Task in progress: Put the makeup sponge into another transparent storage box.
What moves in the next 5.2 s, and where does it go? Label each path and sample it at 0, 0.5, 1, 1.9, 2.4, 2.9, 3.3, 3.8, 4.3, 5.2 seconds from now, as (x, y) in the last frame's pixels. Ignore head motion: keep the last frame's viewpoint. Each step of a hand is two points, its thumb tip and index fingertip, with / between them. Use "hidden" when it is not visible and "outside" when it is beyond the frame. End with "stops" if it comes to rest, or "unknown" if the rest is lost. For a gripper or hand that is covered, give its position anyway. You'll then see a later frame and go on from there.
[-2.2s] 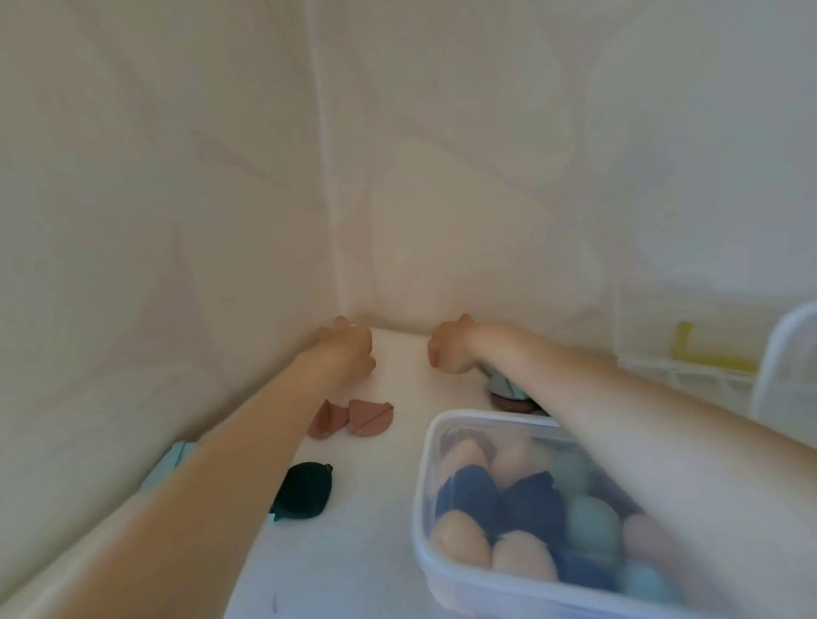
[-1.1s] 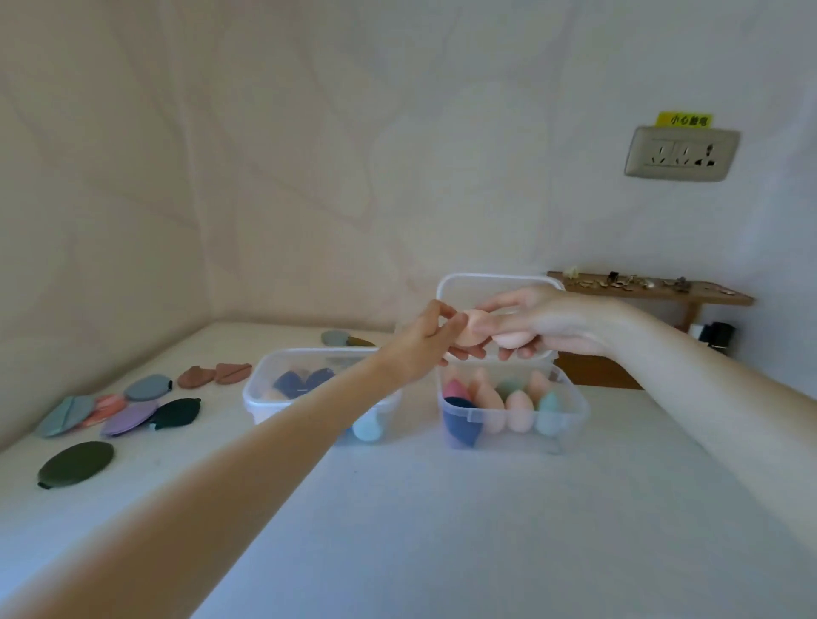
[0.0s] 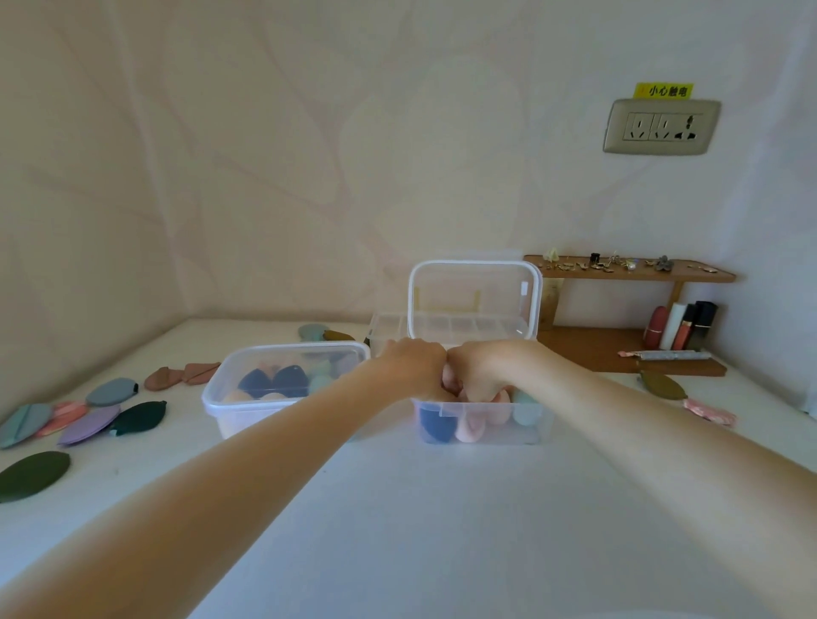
pale pink makeup sponge: (504, 347) (515, 338) (502, 387) (500, 418) (502, 417) (502, 417) (502, 417) (502, 417) hidden hidden
left hand: (465, 389)/(436, 381) (458, 398)/(435, 391) (483, 395)/(488, 392) (469, 402)/(475, 405) (486, 384)/(468, 385) (297, 350)/(308, 358) (254, 358)/(244, 358) (421, 318)/(432, 294) (467, 398)/(468, 369) (459, 394)/(449, 362)
right hand: (458, 406)/(452, 391) (471, 348)/(483, 333) (498, 396)/(484, 388) (494, 404)/(480, 391) (501, 404)/(486, 394) (340, 348)/(325, 369) (331, 318)/(299, 325) (503, 294)/(493, 255) (490, 395)/(484, 373) (509, 395)/(492, 369)

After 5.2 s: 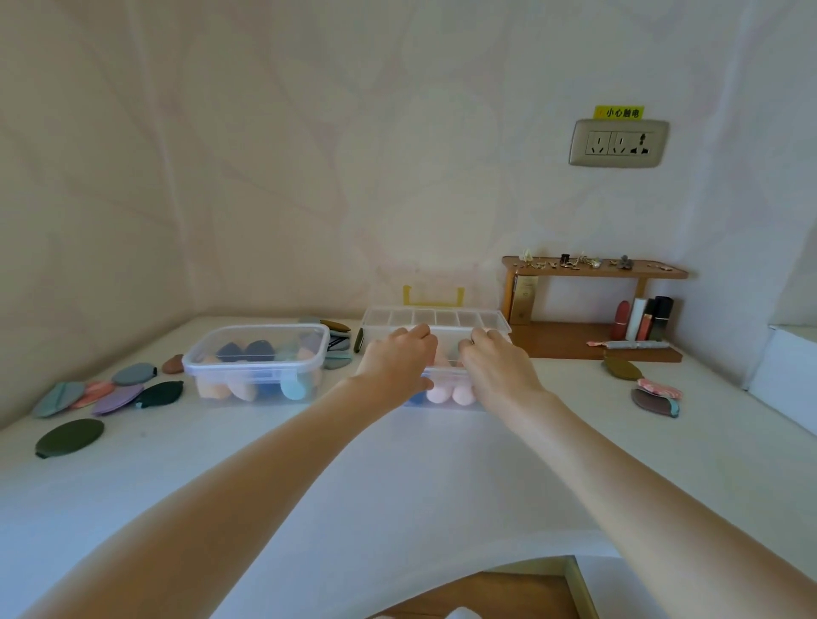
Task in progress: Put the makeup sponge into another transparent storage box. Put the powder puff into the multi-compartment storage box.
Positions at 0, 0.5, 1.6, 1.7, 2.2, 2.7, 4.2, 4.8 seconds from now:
clear sponge box with hinged lid: (448, 374) (323, 303) (209, 228) (209, 244) (207, 274) stops
clear lidded box of sponges: (257, 362) (257, 362) (208, 280) (208, 294) (215, 315) stops
brown leaf-shaped powder puff: hidden hidden (272, 359) (272, 359) (272, 359) (255, 360) (279, 409) (279, 409)
olive-brown powder puff: (334, 325) (334, 325) (334, 325) (334, 325) (334, 325) (334, 325) hidden (380, 301)
light blue teardrop powder puff: hidden hidden (292, 322) (292, 322) (292, 322) (292, 322) (305, 381) (315, 384)
left hand: (437, 369)/(429, 342) (302, 305)/(295, 276) (139, 212)/(188, 240) (145, 228)/(189, 256) (160, 268)/(182, 285) (217, 332)/(215, 332) (298, 363)/(309, 362) (364, 340)/(367, 321)
right hand: (479, 369)/(465, 349) (355, 294)/(347, 275) (250, 203)/(247, 237) (251, 223)/(246, 251) (242, 263)/(228, 280) (248, 355)/(244, 364) (299, 376)/(297, 376) (383, 298)/(381, 292)

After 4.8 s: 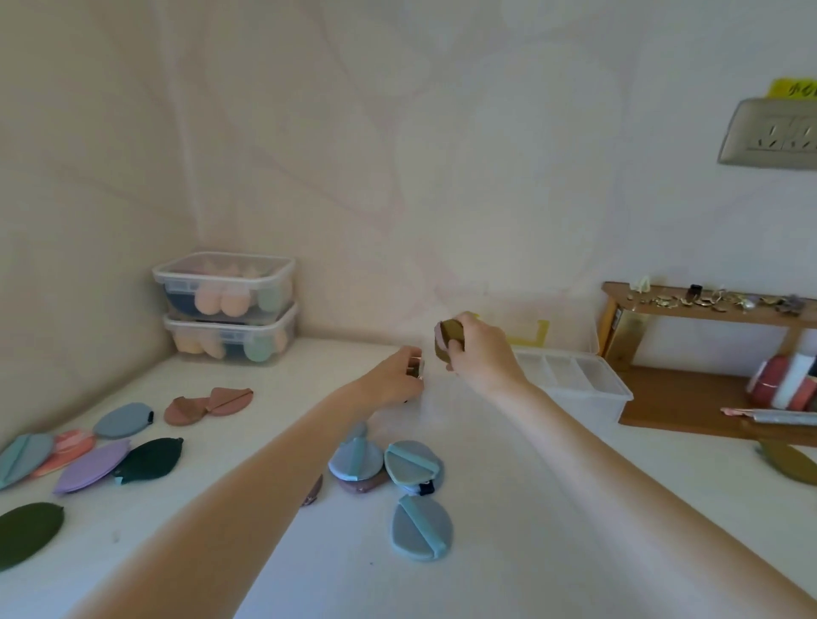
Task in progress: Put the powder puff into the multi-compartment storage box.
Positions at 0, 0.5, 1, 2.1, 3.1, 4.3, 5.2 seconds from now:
clear multi-compartment box with yellow handle: (536, 385) (536, 385) (536, 385) (531, 388) (529, 392) (555, 409) (551, 418)
dark green powder puff: (414, 369) (402, 405) (453, 382) (461, 388) (452, 407) hidden hidden
blue teardrop puff with teal strap: (421, 527) (421, 527) (421, 527) (421, 527) (419, 523) (472, 386) (453, 426)
left hand: (422, 389)/(423, 359) (404, 390)/(414, 372) (452, 356)/(445, 341) (445, 395)/(447, 399) (445, 397)/(457, 409) (440, 398)/(450, 406) (441, 395)/(443, 379)
right hand: (453, 337)/(448, 326) (453, 372)/(451, 372) (454, 360)/(452, 376) (467, 384)/(461, 374) (422, 512)/(424, 466) (472, 392)/(488, 363) (452, 402)/(455, 419)

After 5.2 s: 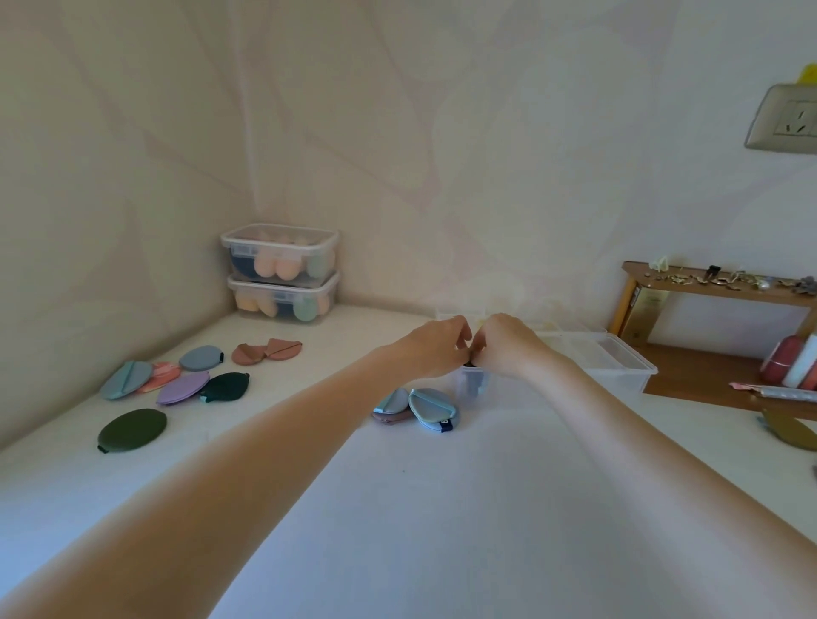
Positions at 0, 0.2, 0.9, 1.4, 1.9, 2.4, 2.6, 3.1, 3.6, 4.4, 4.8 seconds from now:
blue puff with teal strap: (431, 406) (431, 406) (435, 414) (514, 339) (484, 381) hidden hidden hidden hidden hidden hidden
blue puff with black ribbon: (440, 425) (440, 425) (440, 425) (440, 425) (440, 425) (432, 418) (427, 417) (528, 336) (501, 377) (501, 380) hidden
left hand: (465, 348)/(467, 337) (443, 334)/(444, 317) (409, 356)/(424, 356) (472, 347)/(488, 337) (468, 352)/(482, 356) (414, 337)/(430, 337) (413, 340)/(430, 339) (471, 349)/(494, 340) (472, 353)/(496, 353) (475, 350)/(497, 350) (365, 373)/(379, 364)
right hand: (474, 356)/(476, 370) (477, 351)/(482, 357) (442, 389)/(421, 387) (522, 329)/(526, 315) (509, 348)/(495, 349) (447, 392)/(426, 402) (440, 414)/(417, 396) (537, 326)/(537, 319) (505, 345)/(506, 342) (511, 339)/(500, 353) (406, 378)/(383, 378)

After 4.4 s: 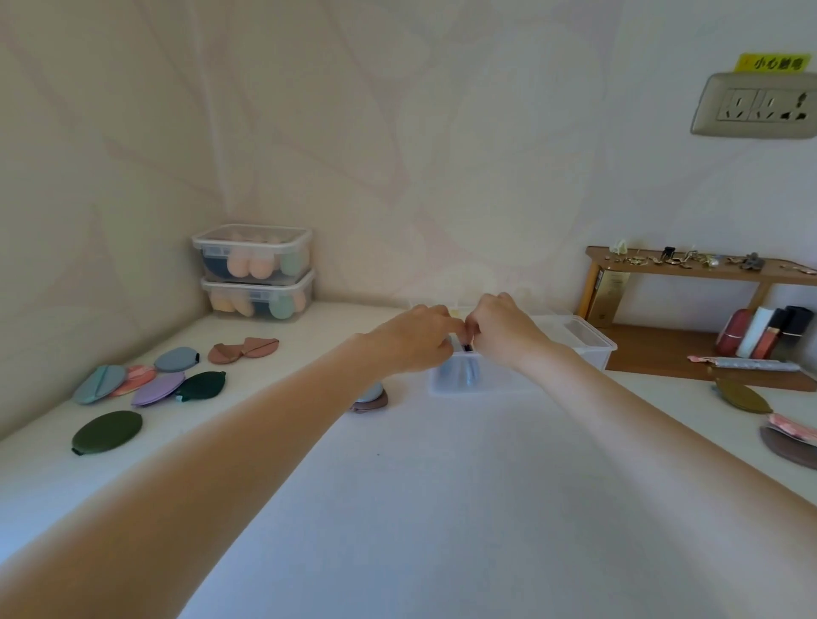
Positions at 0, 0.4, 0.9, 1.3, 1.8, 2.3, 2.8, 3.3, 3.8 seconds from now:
brown leaf-shaped powder puff: (302, 411) (302, 411) (302, 411) (302, 411) (302, 411) (373, 434) (423, 450) (431, 424) (431, 424)
brown powder puff: (373, 403) (373, 403) (373, 403) (373, 403) (373, 403) (373, 403) (383, 437) (507, 328) (485, 322)
light blue teardrop powder puff: (370, 393) (361, 387) (397, 385) (494, 314) (472, 366) hidden hidden hidden hidden
left hand: (444, 337)/(467, 337) (339, 364)/(354, 356) (366, 352)/(387, 352) (443, 350)/(469, 334) (451, 359)/(475, 341) (383, 358)/(392, 344) (395, 419)/(405, 403) (460, 358)/(487, 339) (465, 364)/(483, 347)
right hand: (478, 325)/(470, 339) (377, 366)/(356, 369) (391, 361)/(382, 373) (503, 311)/(492, 287) (483, 330)/(480, 348) (407, 359)/(392, 371) (414, 434)/(402, 419) (506, 318)/(512, 303) (485, 326)/(483, 312)

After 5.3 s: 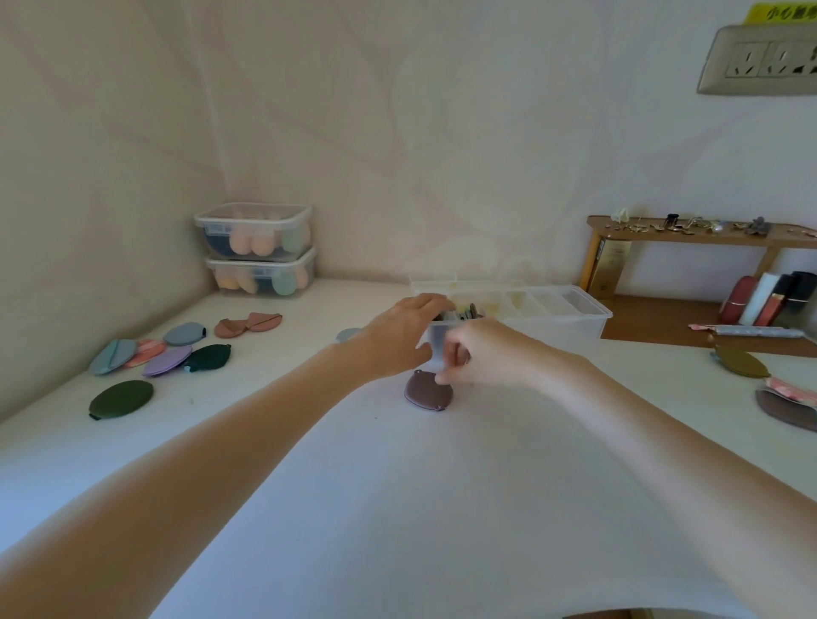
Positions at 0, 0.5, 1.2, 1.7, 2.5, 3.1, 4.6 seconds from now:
brown leaf-shaped powder puff: (429, 391) (440, 318) (495, 306) (488, 311) hidden hidden hidden
round gray-blue powder puff: (349, 334) (388, 361) (440, 385) (440, 385) (440, 384) (534, 285) hidden
left hand: (429, 343)/(452, 301) (383, 378)/(404, 366) (465, 334)/(481, 309) (462, 335)/(481, 310) (439, 328)/(459, 314) (475, 326)/(505, 302) (474, 326)/(492, 307)
right hand: (438, 378)/(449, 373) (450, 313)/(454, 288) (499, 295)/(499, 290) (505, 306)/(488, 310) (448, 372)/(453, 379) (537, 274)/(539, 264) (524, 297)/(501, 294)

